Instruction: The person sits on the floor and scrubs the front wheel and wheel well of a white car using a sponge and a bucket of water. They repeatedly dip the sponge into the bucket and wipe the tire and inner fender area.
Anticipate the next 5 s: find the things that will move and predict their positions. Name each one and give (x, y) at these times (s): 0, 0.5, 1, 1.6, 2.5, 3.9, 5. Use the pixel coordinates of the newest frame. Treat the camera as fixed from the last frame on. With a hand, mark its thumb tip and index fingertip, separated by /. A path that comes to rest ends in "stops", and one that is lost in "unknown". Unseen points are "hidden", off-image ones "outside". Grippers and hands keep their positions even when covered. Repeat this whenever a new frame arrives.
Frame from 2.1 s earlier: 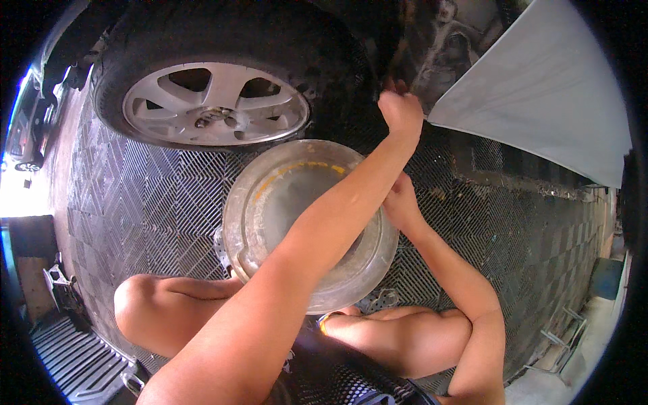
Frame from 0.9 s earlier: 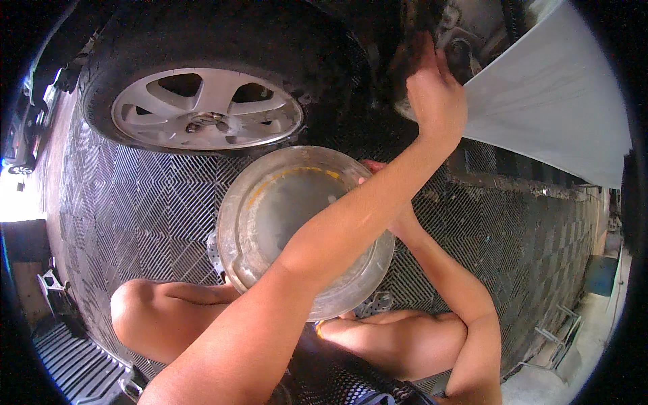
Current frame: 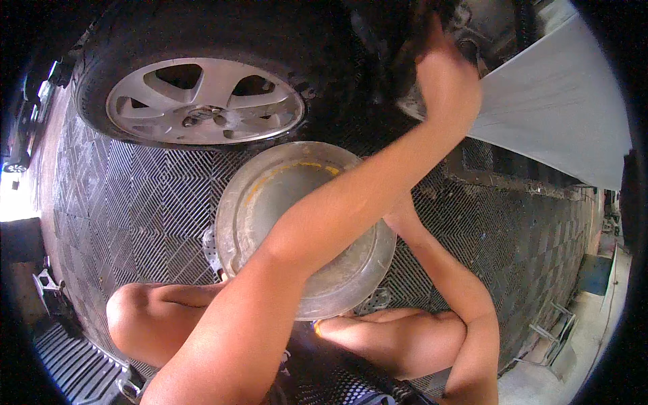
translucent plastic bucket: (306, 231) (308, 232) (308, 232) (338, 250) (341, 253) stops
black scrubbing pad: (425, 30) (429, 30) (411, 120) (379, 220) hidden hidden hidden
left hand: (449, 61)/(433, 28) (450, 54)/(431, 14) (400, 104)/(406, 88) (372, 218)/(379, 216) (416, 88)/(413, 78) (421, 100)/(411, 71) (336, 210)/(369, 206)
right hand: (371, 183)/(368, 173) (372, 181)/(371, 169) (365, 187)/(370, 159) (404, 223)/(400, 183) (390, 203)/(391, 188) (391, 199)/(393, 181) (330, 217)/(335, 203)

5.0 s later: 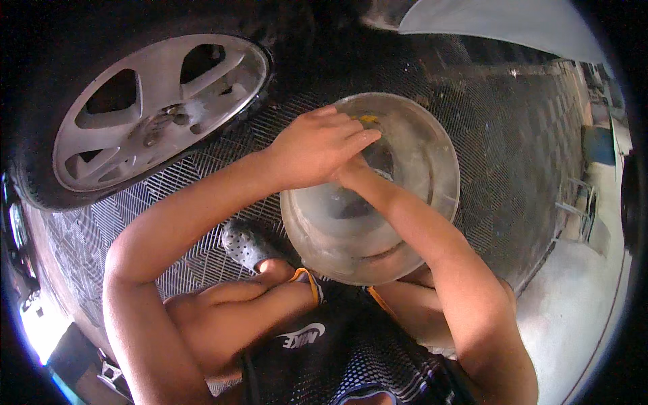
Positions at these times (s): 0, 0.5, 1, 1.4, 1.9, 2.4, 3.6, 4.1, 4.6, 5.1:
black scrubbing pad: hidden (350, 122) (348, 150) (340, 150) (340, 140) (342, 141) (331, 139) (335, 152) (340, 167) (340, 174)
thin yellow and black sponge: hidden (378, 156) (396, 154) (359, 147) hidden hidden (369, 139) (397, 164) (383, 172) (358, 199)
left hand: (340, 149)/(373, 130) (337, 121)/(357, 102) (351, 137)/(366, 120) (347, 131)/(360, 117) (342, 113)/(353, 99) (342, 114)/(356, 101) (367, 150)/(375, 137) (355, 178)/(368, 167) (346, 186)/(382, 172) (346, 163)/(357, 131)
right hand: (330, 161)/(328, 145) (383, 167)/(375, 159) (395, 143)/(381, 129) (379, 168)/(368, 147) (333, 159)/(337, 151) (360, 166)/(362, 158) (384, 165)/(389, 150) (418, 164)/(432, 170) (415, 180)/(420, 178) (384, 181)/(379, 168)

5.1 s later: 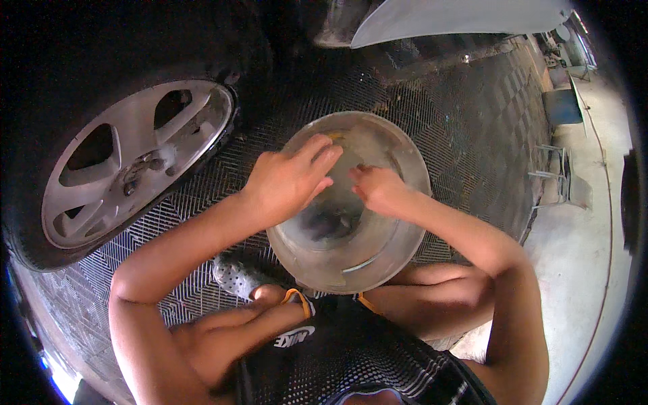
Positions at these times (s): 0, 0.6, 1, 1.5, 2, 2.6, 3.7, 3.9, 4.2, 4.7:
black scrubbing pad: (322, 196) (322, 202) (323, 206) (325, 184) (301, 210) (309, 204) outside outside outside (337, 193)
thin yellow and black sponge: (339, 214) (323, 234) (376, 203) (362, 202) (355, 185) (356, 173) hidden hidden hidden hidden
small clear plastic scrap: hidden (344, 232) (349, 173) (344, 159) (346, 177) (348, 201) hidden hidden hidden hidden
left hand: (325, 184)/(332, 152) (326, 167)/(327, 158) (330, 181)/(330, 161) (328, 207)/(355, 191) (329, 182)/(332, 171) (332, 177)/(328, 167) outside (351, 6)/outside (358, 6)/outside (344, 182)/(335, 181)
right hand: (360, 193)/(354, 181) (343, 239)/(343, 238) (345, 183)/(347, 193) (345, 167)/(331, 167) (344, 185)/(340, 188) (352, 166)/(347, 169) (346, 128)/(343, 110) (340, 133)/(338, 117) (342, 133)/(346, 121) (338, 130)/(336, 121)

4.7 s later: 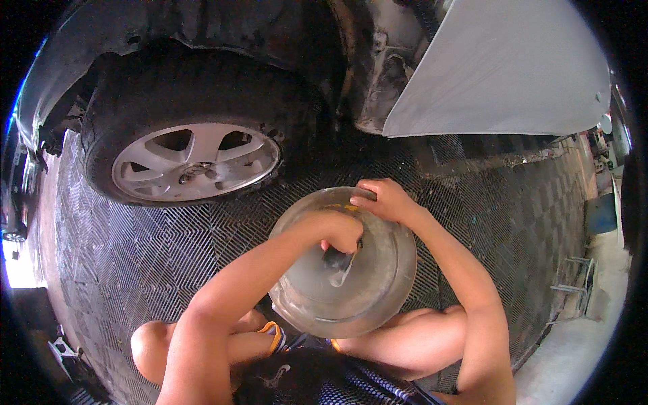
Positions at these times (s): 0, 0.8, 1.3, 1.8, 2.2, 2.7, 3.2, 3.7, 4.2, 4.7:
black scrubbing pad: (340, 255) (371, 80) (363, 61) (368, 53) (377, 43) (347, 193) (329, 264) (328, 259) (327, 254) (326, 248)
left hand: (348, 247)/(343, 245) (373, 75)/(364, 69) (374, 56)/(355, 58) (382, 52)/(363, 47) (385, 54)/(388, 40) (364, 131)/(363, 113) (324, 259)/(326, 255) (366, 25)/(371, 15) (377, 30)/(376, 22) (329, 250)/(332, 247)
right hand: (355, 202)/(358, 195) (351, 198)/(358, 195) (353, 200)/(359, 195) (354, 199)/(359, 195) (354, 199)/(358, 195) (354, 199)/(359, 194) (343, 203)/(346, 198) (341, 198)/(344, 192) stops

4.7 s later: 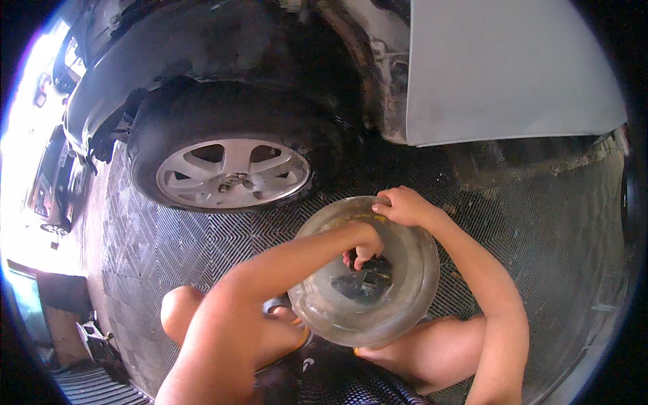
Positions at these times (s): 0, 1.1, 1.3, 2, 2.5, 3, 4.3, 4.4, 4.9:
translucent plastic bucket: (363, 271) (370, 273) (369, 272) (370, 276) (370, 276) (364, 273) (366, 279) (366, 279) (377, 277)
black scrubbing pad: (357, 259) (382, 15) (380, 90) (359, 254) (380, 205) (372, 258) (353, 248) (350, 246) (380, 194)
left hand: (359, 261)/(364, 258) (385, 21)/(376, 14) (385, 33)/(370, 26) (339, 263)/(337, 260) (377, 209)/(373, 192) (366, 260)/(365, 259) (345, 217)/(349, 193) (345, 219)/(348, 191) (328, 231)/(335, 207)
right hand: (374, 209)/(378, 204) (373, 207)/(380, 209) (373, 207)/(381, 207) (363, 264)/(364, 257) (385, 217)/(385, 209) (346, 205)/(357, 203) (355, 249)/(356, 249) (355, 249)/(357, 248) (374, 199)/(389, 199)

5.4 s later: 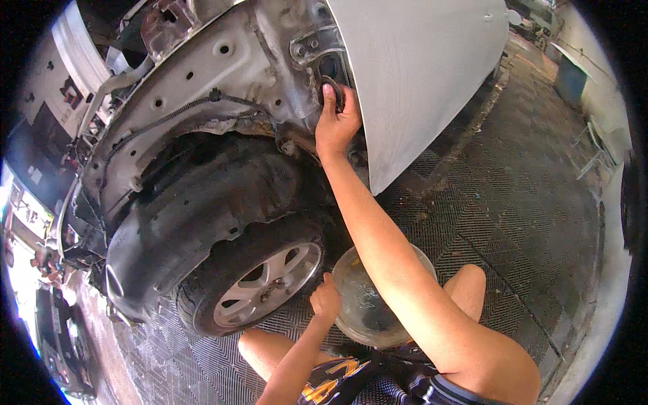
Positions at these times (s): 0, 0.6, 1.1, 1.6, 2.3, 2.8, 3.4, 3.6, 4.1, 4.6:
black scrubbing pad: (335, 95) (332, 101) (330, 94) (332, 97) (337, 71) (334, 73) (344, 71) (341, 77) (336, 67) (326, 75)
right hand: (325, 85)/(332, 87) (313, 85)/(320, 90) (311, 77)/(320, 81) (312, 85)/(320, 88) (320, 59)/(333, 59) (322, 54)/(336, 50) (330, 57)/(353, 57) (331, 59)/(351, 59) (325, 51)/(340, 55) (311, 63)/(318, 63)

